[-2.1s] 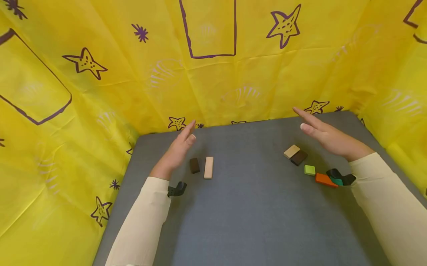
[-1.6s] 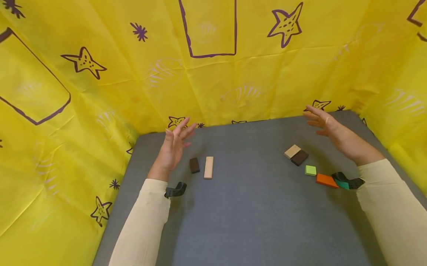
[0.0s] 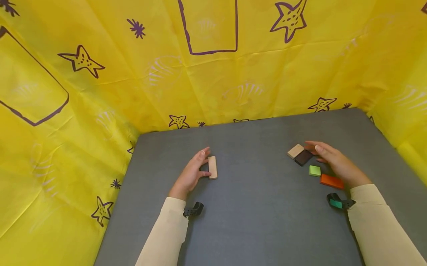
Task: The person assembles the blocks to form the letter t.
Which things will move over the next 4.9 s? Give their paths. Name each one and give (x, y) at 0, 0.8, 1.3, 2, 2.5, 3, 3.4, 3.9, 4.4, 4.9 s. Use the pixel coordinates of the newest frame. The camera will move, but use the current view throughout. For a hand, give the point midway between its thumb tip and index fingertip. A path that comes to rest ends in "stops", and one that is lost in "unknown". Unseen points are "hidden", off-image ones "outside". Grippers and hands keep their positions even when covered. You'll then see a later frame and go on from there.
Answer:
long light wooden block: (213, 167) (224, 167) (224, 168) (224, 169) (224, 168) (225, 171) (229, 172) (236, 173) (243, 176) (252, 179)
dark brown block: (304, 157) (302, 158) (302, 158) (302, 158) (301, 158) (301, 157) (299, 154) (291, 157) (281, 160) (270, 164)
left hand: (205, 150) (223, 169) (223, 169) (222, 169) (223, 170) (224, 172) (229, 174) (236, 175) (243, 178) (252, 182)
right hand: (311, 146) (304, 159) (304, 160) (302, 161) (302, 160) (303, 159) (300, 157) (292, 160) (281, 163) (271, 167)

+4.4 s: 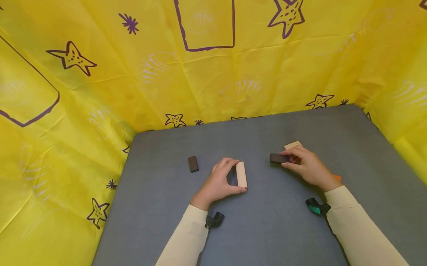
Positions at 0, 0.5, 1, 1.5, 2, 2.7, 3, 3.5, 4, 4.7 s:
long light wooden block: (242, 174) (251, 178) stops
dark brown block: (280, 158) (269, 162) (264, 162) (260, 160) stops
left hand: (242, 176) (250, 180) (249, 177) (252, 179) (250, 179) (244, 171) (227, 159) (200, 151) (185, 154) (185, 160)
right hand: (280, 161) (269, 165) (265, 163) (260, 161) stops

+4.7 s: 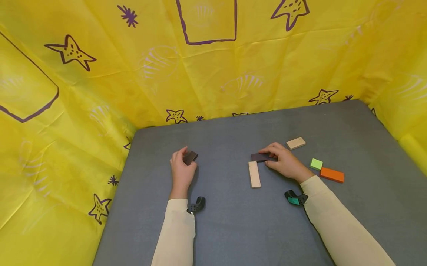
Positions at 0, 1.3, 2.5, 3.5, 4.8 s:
dark brown block: (190, 157) (200, 156) (230, 157) (241, 158) (243, 158)
left hand: (186, 156) (200, 154) (231, 157) (243, 158) (245, 159)

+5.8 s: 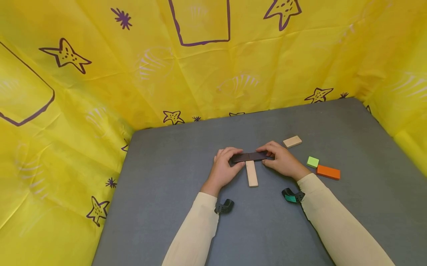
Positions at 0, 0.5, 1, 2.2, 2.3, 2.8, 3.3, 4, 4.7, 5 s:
left hand: (242, 157) (252, 166) (254, 170) stops
right hand: (259, 156) (259, 156) (259, 156) (258, 156) (258, 156) (259, 154) (261, 147) (275, 132) (287, 126) (292, 122)

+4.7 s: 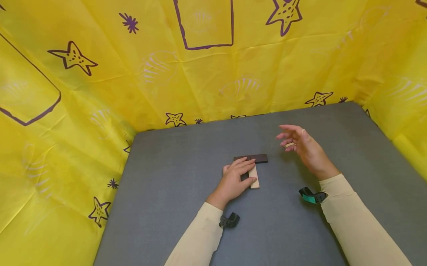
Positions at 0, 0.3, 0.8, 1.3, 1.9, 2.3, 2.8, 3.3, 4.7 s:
short light wooden block: (291, 145) (291, 145) (291, 145) (291, 145) (294, 144) (294, 143) (293, 143) (290, 143) (265, 141)
right hand: (288, 129) (293, 124) (301, 126) (297, 136) (292, 142) (294, 143) (294, 144) (291, 143) (265, 142)

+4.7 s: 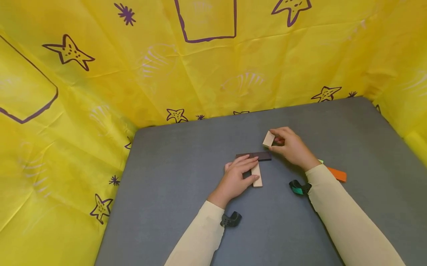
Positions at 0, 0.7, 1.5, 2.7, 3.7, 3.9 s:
short light wooden block: (269, 139) (258, 142) (252, 145) stops
right hand: (269, 139) (258, 140) (252, 142) (250, 143) (261, 130) (268, 126)

